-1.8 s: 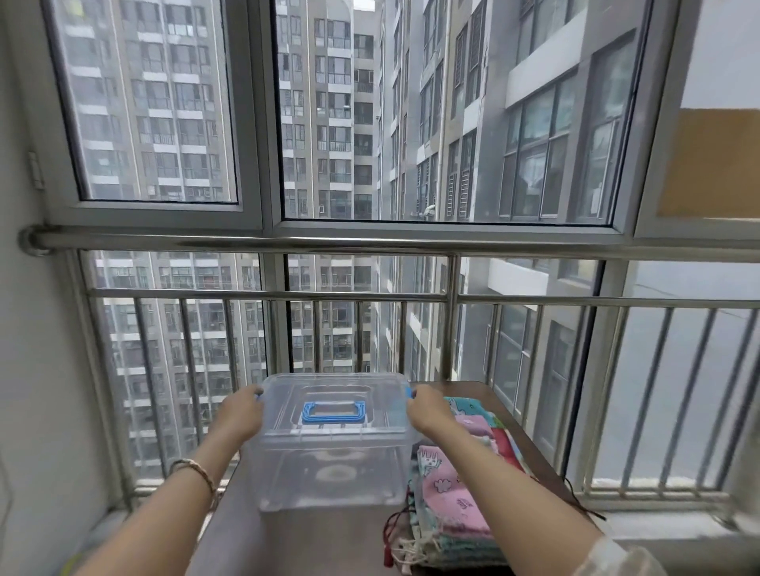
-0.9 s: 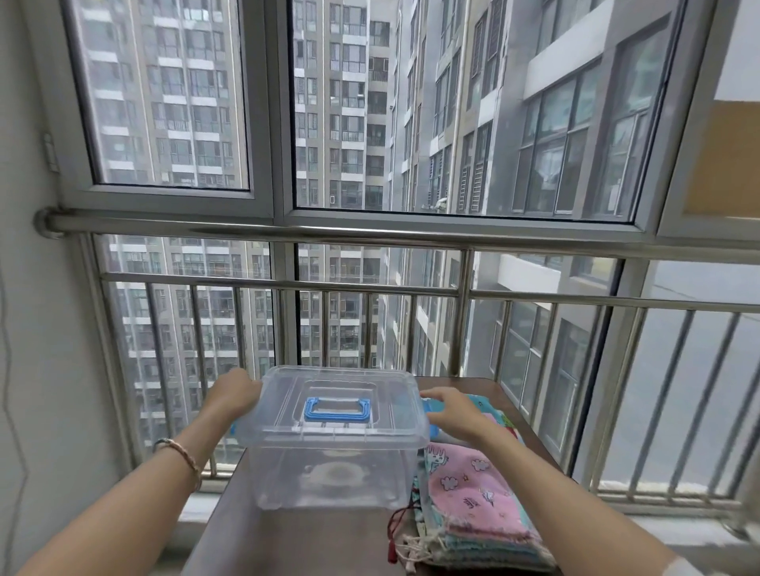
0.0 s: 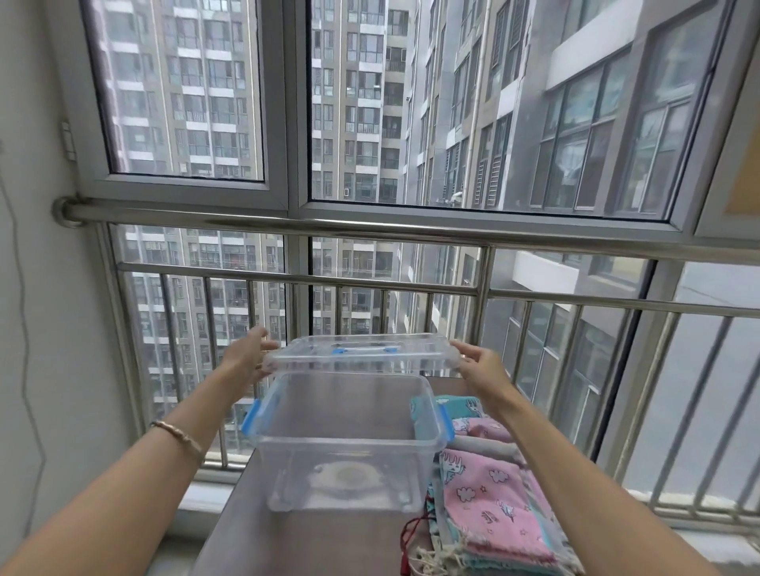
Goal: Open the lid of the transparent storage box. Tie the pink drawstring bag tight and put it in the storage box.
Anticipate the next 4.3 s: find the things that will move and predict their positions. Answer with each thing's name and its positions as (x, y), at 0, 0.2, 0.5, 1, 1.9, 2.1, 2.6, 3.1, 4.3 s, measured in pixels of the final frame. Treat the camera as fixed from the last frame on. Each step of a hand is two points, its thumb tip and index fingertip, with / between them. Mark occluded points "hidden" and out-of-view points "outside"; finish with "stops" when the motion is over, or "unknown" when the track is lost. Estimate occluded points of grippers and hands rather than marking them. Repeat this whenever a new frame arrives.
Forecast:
transparent box lid with blue handle: (363, 353) (364, 327) (363, 314) (349, 370) (346, 406) stops
pink unicorn drawstring bag: (488, 505) (488, 505) (488, 505) (488, 505) (488, 505) (488, 505) (488, 505) (486, 487) (394, 519)
left hand: (269, 332)/(278, 342) (263, 311)/(285, 329) (288, 295)/(290, 300) (282, 323)/(280, 362) (298, 333)/(300, 360) (321, 325)/(323, 339) (456, 424)/(466, 418) (490, 551)/(488, 529) (347, 456)/(360, 468)
right hand: (438, 363)/(443, 348) (444, 328)/(444, 338) (439, 321)/(431, 338) (408, 338)/(413, 360) (412, 364)/(411, 386) (420, 371)/(417, 389) (475, 448)/(463, 442) (482, 513)/(521, 523) (440, 466)/(463, 493)

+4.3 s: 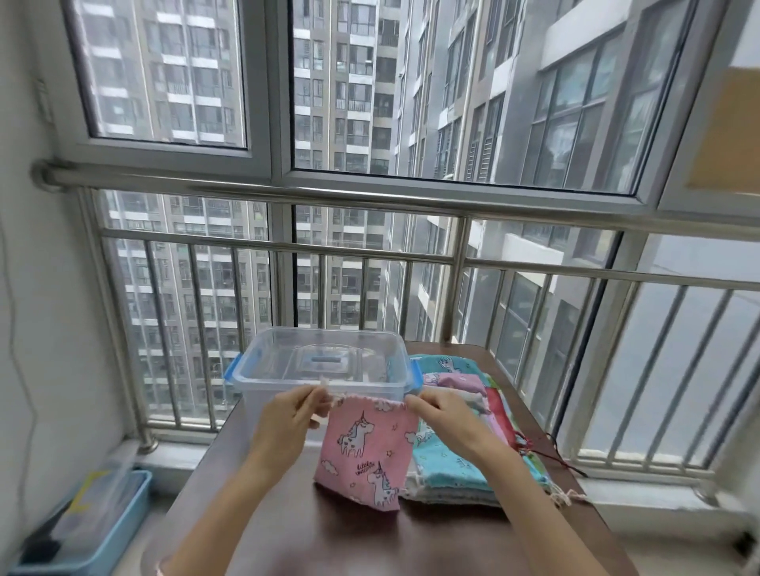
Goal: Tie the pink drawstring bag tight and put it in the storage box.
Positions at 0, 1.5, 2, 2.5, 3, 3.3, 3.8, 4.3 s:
pink unicorn drawstring bag: (366, 453) (365, 469) (362, 466) (365, 464) stops
left hand: (321, 391)/(333, 402) (393, 367)/(387, 368) (376, 394)/(368, 414) (375, 400)/(370, 391) (377, 384)/(375, 390) (380, 383)/(377, 387) (381, 380)/(382, 395) (367, 403)/(376, 402)
right hand: (405, 401)/(424, 423) (371, 378)/(363, 396) (373, 386)/(390, 388) (384, 397)/(373, 387) (377, 400)/(386, 382) (375, 397)/(385, 381) (375, 382)/(374, 378) (413, 358)/(392, 373)

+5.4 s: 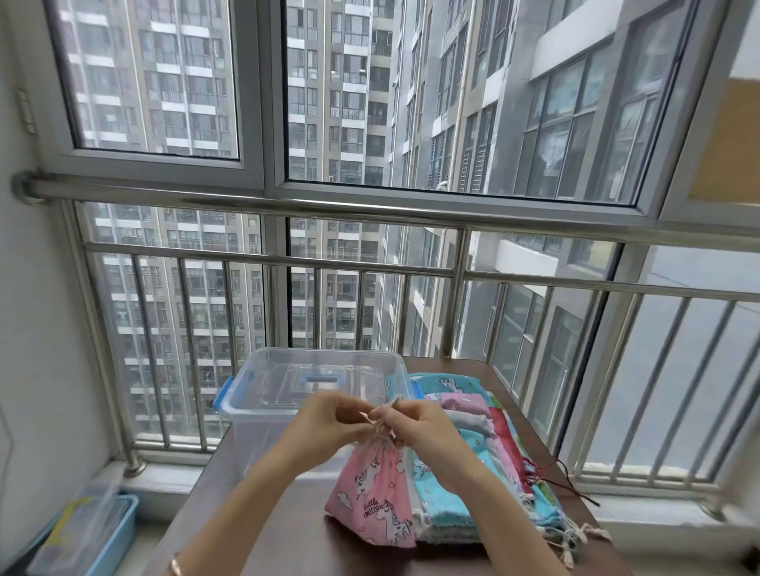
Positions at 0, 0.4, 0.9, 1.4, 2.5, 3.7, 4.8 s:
pink unicorn drawstring bag: (374, 492) (374, 495) (373, 496) (373, 496) (374, 495) (375, 498) (372, 511)
left hand: (377, 432)/(388, 416) (373, 434)/(383, 430) (361, 432)/(369, 421) (378, 438)/(381, 444) (387, 430)/(386, 438) (379, 439)/(380, 441) (375, 444)/(384, 447)
right hand: (374, 414)/(371, 429) (369, 419)/(369, 438) (377, 416)/(378, 433) (372, 447)/(372, 423) (386, 429)/(379, 442) (391, 438)/(397, 448) (380, 456)/(382, 458)

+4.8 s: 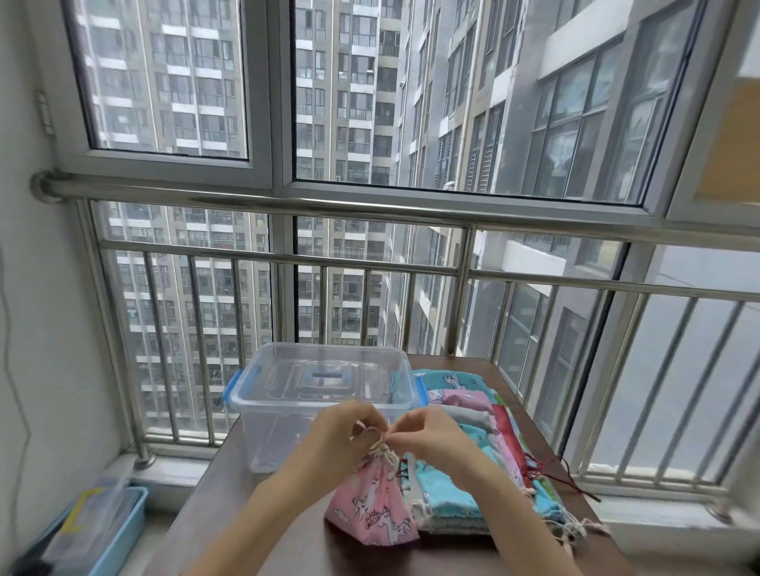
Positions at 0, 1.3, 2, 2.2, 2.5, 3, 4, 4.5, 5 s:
pink unicorn drawstring bag: (374, 499) (374, 496) (374, 496) (374, 494) (372, 492) (372, 495) (373, 493) (376, 468) (363, 337)
left hand: (378, 435)/(387, 438) (389, 434)/(395, 395) (387, 433)/(380, 434) (392, 430)/(381, 437) (391, 424)/(384, 433) (381, 432)/(387, 436) (363, 434)/(371, 441) (378, 402)/(375, 395) (335, 339)/(339, 344)
right hand: (383, 446)/(384, 448) (382, 446)/(384, 430) (382, 434)/(383, 440) (379, 434)/(377, 441) (380, 430)/(370, 433) (378, 432)/(391, 428) (401, 433)/(402, 445) (374, 424)/(376, 413) (401, 304)/(409, 295)

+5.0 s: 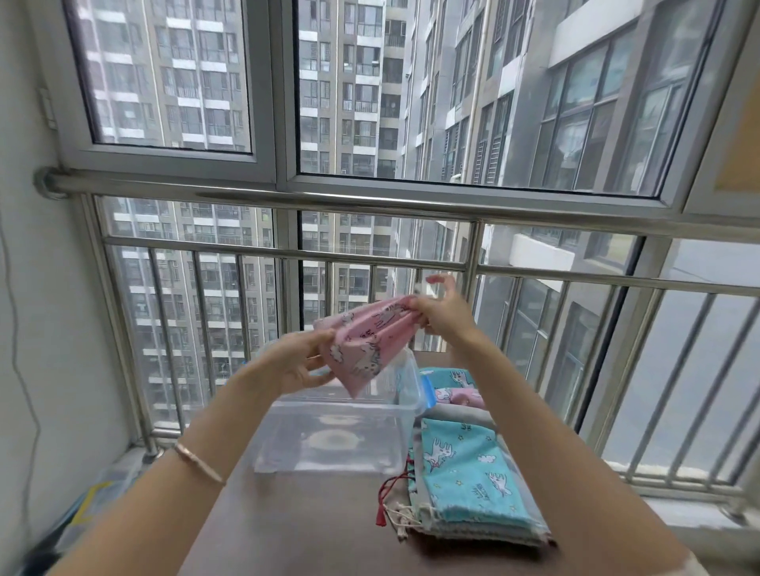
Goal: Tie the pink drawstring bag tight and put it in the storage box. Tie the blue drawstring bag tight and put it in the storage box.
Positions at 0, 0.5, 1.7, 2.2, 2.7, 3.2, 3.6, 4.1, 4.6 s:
pink unicorn drawstring bag: (368, 338) (336, 412) (301, 498) stops
blue unicorn drawstring bag: (469, 472) (469, 472) (490, 479) (510, 466) (364, 493) (352, 489) (353, 527) (370, 506) (371, 512)
left hand: (340, 338)/(344, 343) (312, 401)/(303, 403) (437, 492)/(439, 487) (438, 378)/(438, 386) (322, 406)/(327, 411) (282, 402)/(282, 424) (342, 374)/(364, 378) (364, 395)/(374, 384) (397, 389)/(384, 342)
right hand: (408, 302)/(416, 292) (380, 401)/(381, 399) (518, 492)/(516, 491) (497, 369)/(485, 380) (407, 402)/(426, 433) (441, 417)/(476, 442) (428, 364)/(401, 373) (389, 415)/(375, 409) (379, 404)/(370, 423)

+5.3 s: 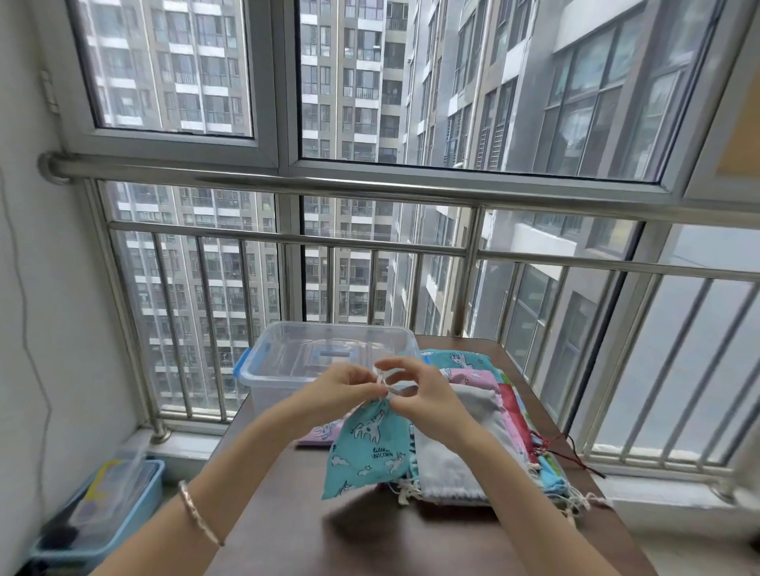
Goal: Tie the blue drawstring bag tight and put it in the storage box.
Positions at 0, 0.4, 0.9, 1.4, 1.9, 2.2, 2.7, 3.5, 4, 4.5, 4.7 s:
blue unicorn drawstring bag: (369, 448) (367, 447) (369, 442) (363, 447) (382, 446) (382, 466) (371, 457) (374, 469) stops
left hand: (387, 387)/(383, 402) (378, 386)/(373, 396) (383, 381)/(375, 387) (379, 374)/(375, 391) (351, 386)/(353, 391) (368, 379)/(370, 374) (384, 399)/(388, 381) (360, 414)/(370, 414) (383, 405)/(382, 415) (384, 409)/(375, 424) (387, 410)/(383, 423)
right hand: (387, 398)/(374, 371) (390, 396)/(385, 376) (380, 395)/(389, 376) (379, 377)/(372, 375) (426, 363)/(409, 364) (381, 400)/(374, 412) (381, 381)/(389, 410) (374, 395)/(375, 412) (381, 413)/(395, 400) (386, 414)/(389, 421) (392, 425)/(393, 416)

